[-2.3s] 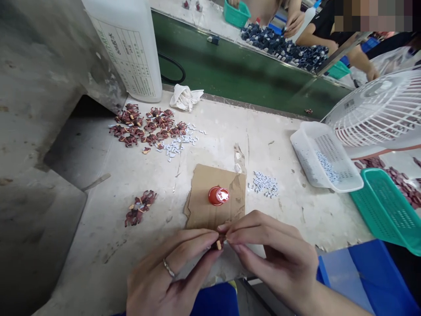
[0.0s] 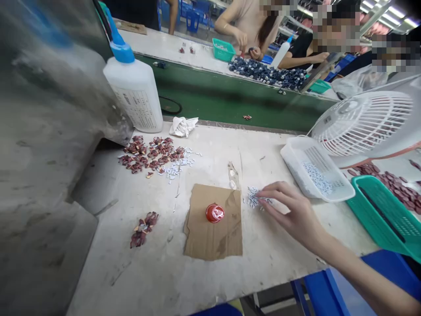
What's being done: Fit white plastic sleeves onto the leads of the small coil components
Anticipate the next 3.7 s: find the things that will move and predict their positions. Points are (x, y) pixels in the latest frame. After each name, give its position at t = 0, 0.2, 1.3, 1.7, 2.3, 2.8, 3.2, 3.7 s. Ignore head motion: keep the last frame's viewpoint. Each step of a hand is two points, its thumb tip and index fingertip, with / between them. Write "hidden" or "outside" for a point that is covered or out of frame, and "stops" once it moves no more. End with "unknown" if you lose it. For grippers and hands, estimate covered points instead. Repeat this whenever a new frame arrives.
tiny white plastic sleeve: hidden hidden (255, 216) (232, 217) (224, 212) (223, 213) hidden hidden
right hand: (263, 198)/(257, 195) (264, 210)/(257, 207) (268, 223)/(255, 219) (242, 219)/(237, 222) (235, 216)/(225, 217) (235, 216)/(224, 216) (231, 260)/(221, 261) (228, 267)/(213, 261)

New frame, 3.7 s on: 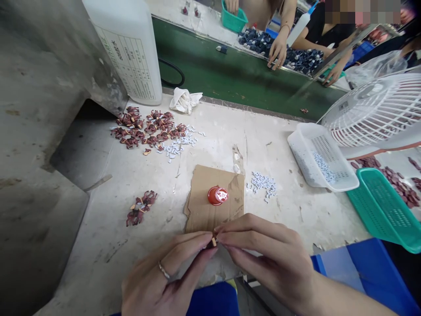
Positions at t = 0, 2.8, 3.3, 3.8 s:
small maroon coil component: (212, 241) (284, 107) stops
tiny white plastic sleeve: hidden (264, 203) (231, 194) (227, 193)
right hand: (232, 248)/(217, 242) (274, 210)/(265, 206) (242, 198)/(233, 197) (240, 199)/(228, 197)

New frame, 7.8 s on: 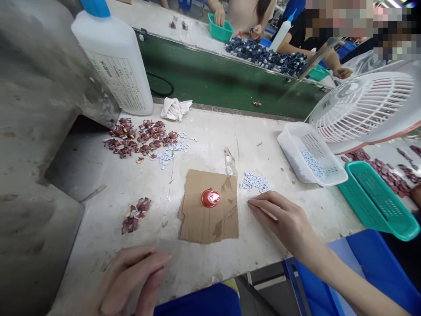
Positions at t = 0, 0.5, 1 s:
tiny white plastic sleeve: (249, 202) (221, 198) (219, 196)
right hand: (257, 207)/(249, 205) (231, 201)/(223, 201) (230, 201)/(220, 200)

